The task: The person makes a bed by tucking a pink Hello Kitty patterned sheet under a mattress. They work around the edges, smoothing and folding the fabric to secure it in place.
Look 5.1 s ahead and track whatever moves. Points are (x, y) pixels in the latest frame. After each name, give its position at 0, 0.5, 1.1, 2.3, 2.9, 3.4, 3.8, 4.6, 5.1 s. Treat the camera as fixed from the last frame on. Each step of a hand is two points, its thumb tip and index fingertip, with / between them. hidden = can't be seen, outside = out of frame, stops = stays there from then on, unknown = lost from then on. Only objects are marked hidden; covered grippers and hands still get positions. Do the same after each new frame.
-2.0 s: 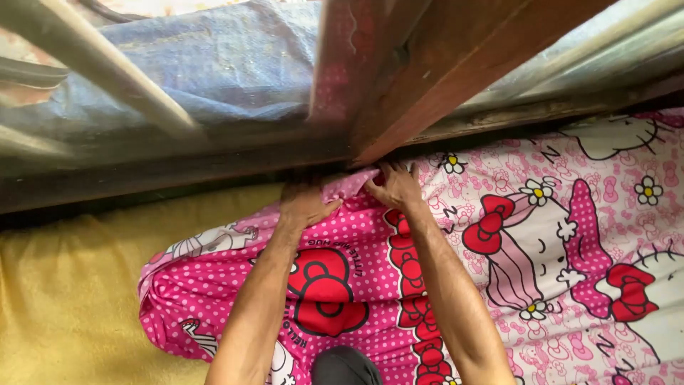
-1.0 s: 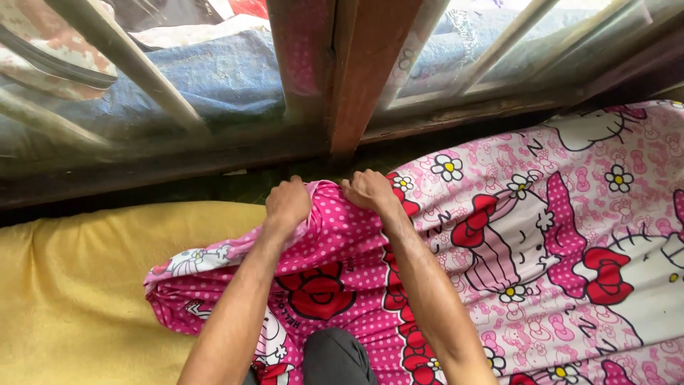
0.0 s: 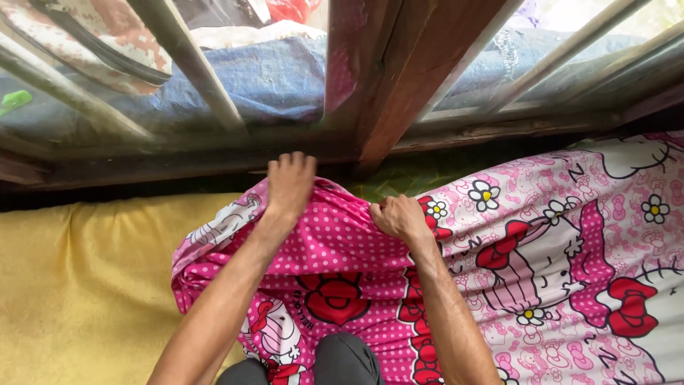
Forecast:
pink Hello Kitty sheet: (465, 278) (478, 286) (482, 285) (456, 276) (433, 249) (431, 242) (415, 250) (441, 268) (498, 380)
yellow foam mattress: (91, 283) (117, 267) (118, 271) (151, 227) (103, 248) stops
left hand: (309, 168)/(309, 167) (340, 195)/(335, 199) (309, 212)/(302, 205) (334, 185)/(312, 191) (330, 171)/(313, 176) (324, 164)/(310, 171) (311, 166)/(298, 175) (291, 269)/(281, 243) (251, 382)/(250, 357)
right hand: (370, 208)/(388, 221) (382, 186)/(384, 188) (399, 210)/(405, 225) (323, 200)/(334, 186) (322, 178)/(330, 172) (314, 168)/(323, 171) (310, 166)/(323, 172) (308, 241)/(317, 212) (290, 360)/(299, 336)

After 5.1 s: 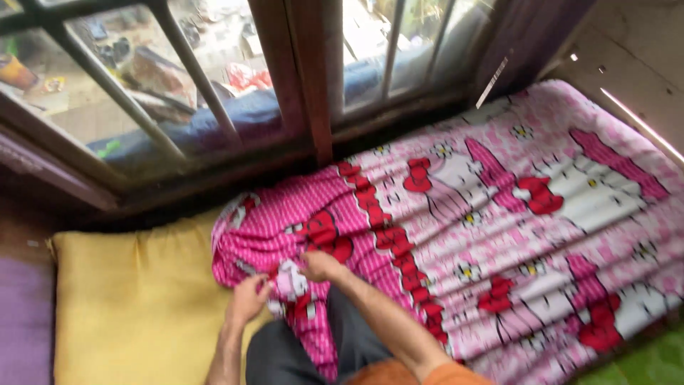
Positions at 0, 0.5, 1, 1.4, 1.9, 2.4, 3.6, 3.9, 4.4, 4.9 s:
pink Hello Kitty sheet: (438, 235) (427, 285) (397, 265) (403, 270) (382, 281) (359, 303) (288, 234) (249, 216) (266, 216) (292, 216)
left hand: (271, 284)/(268, 275) (259, 343)/(259, 337) (277, 367)/(279, 370) (309, 328)/(302, 338) (230, 350)/(242, 345) outside (173, 269)/(172, 273) (128, 224)/(122, 223) (173, 230)/(179, 228) (180, 229)/(184, 233)
right hand: (297, 271)/(301, 260) (293, 346)/(303, 318) (322, 347)/(329, 344) (330, 336)/(334, 337) (291, 347)/(273, 328) outside/(208, 380) (202, 250)/(199, 247) (163, 222)/(160, 210) (169, 219)/(158, 209) (212, 206)/(223, 204)

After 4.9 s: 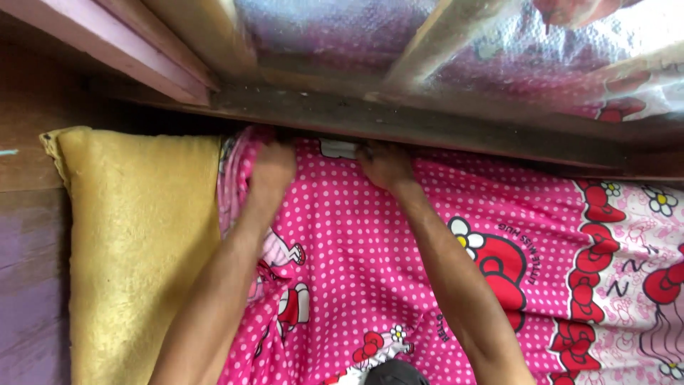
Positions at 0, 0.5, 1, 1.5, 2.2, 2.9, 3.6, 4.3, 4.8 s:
pink Hello Kitty sheet: (486, 267) (495, 272) (519, 294) (527, 294) (524, 288) (489, 280) (446, 297) (407, 316) (411, 316)
yellow foam mattress: (139, 235) (139, 235) (151, 240) (149, 247) (140, 248) (147, 280) stops
left hand: (287, 154)/(288, 159) (354, 155)/(349, 157) (353, 179)/(345, 173) (366, 171)/(357, 158) (343, 137)/(340, 121) (327, 157)/(327, 147) (249, 283)/(237, 277) (153, 323)/(138, 301) (166, 339)/(147, 318)
right hand: (355, 150)/(366, 147) (362, 160)/(370, 154) (368, 178)/(379, 192) (393, 187)/(393, 186) (397, 160)/(412, 169) (388, 181)/(398, 157) (283, 236)/(292, 224) (175, 206)/(177, 205) (171, 218)/(179, 219)

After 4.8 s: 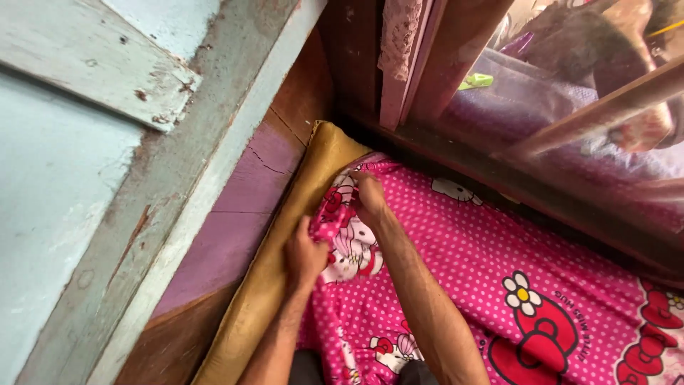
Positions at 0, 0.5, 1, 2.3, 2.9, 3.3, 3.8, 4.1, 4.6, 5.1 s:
pink Hello Kitty sheet: (476, 289) (489, 294) (490, 287) (460, 275) (473, 272) (488, 280) (529, 294) (551, 308) (497, 307) (496, 307)
yellow foam mattress: (267, 262) (267, 262) (267, 262) (267, 262) (215, 324) (226, 308) (247, 301) (243, 306) (246, 311) (250, 317)
left hand: (323, 240)/(317, 224) (310, 196)/(309, 178) (346, 179)/(351, 182) (322, 176)/(303, 165) (329, 177)/(317, 183) (351, 185)/(345, 184) (339, 200)/(347, 205) (334, 205)/(349, 210) (373, 219)/(362, 222) (352, 220)/(350, 244)
right hand: (352, 175)/(350, 179) (343, 170)/(343, 175) (348, 150)/(348, 154) (326, 148)/(319, 127) (336, 147)/(340, 151) (370, 180)/(362, 166) (392, 159)/(384, 160) (409, 182)/(385, 175) (421, 198)/(411, 191) (408, 149)/(397, 138)

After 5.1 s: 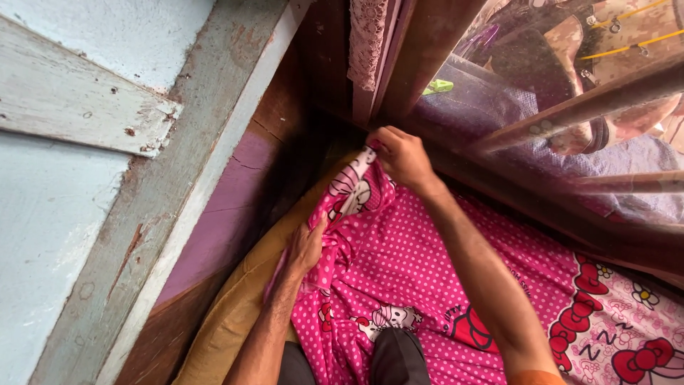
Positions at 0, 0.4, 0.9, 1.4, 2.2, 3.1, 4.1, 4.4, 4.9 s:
pink Hello Kitty sheet: (449, 289) (471, 286) (470, 281) (480, 284) (501, 290) (483, 283) (462, 276) (444, 263) (444, 272)
yellow foam mattress: (235, 310) (241, 297) (229, 308) (228, 307) (229, 293) (220, 315) (220, 320) (235, 323) (235, 323)
left hand: (326, 215)/(324, 235) (339, 215)/(335, 227) (314, 208)/(317, 207) (324, 220)/(321, 221) (335, 163)/(331, 167) (329, 242)/(313, 214) (330, 228)/(302, 187) (301, 215)/(267, 205) (278, 245)/(265, 217)
right hand: (376, 150)/(366, 141) (305, 152)/(298, 153) (302, 190)/(302, 188) (361, 203)/(356, 200) (377, 245)/(370, 243) (359, 224)/(361, 219) (330, 171)/(336, 158) (301, 173)/(330, 137) (272, 193)/(300, 162)

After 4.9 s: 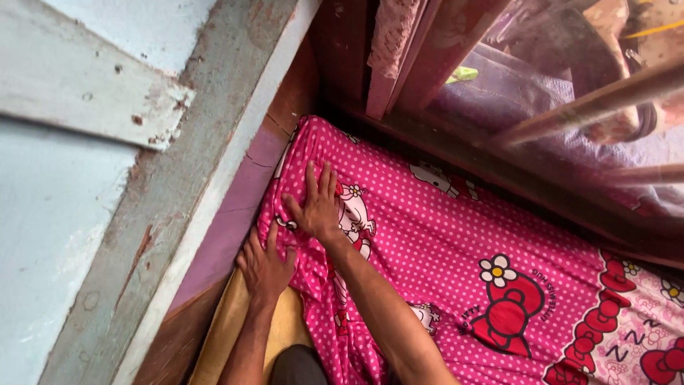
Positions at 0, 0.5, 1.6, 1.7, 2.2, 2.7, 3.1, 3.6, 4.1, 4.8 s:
pink Hello Kitty sheet: (465, 278) (509, 360) outside outside outside outside outside outside outside outside
left hand: (288, 251)/(274, 222) (333, 325)/(345, 302) outside outside outside outside outside/(344, 374) outside outside outside/(359, 379)
right hand: (281, 196)/(309, 163) (334, 289)/(339, 266) outside outside outside/(420, 377) outside/(421, 384) outside outside outside outside

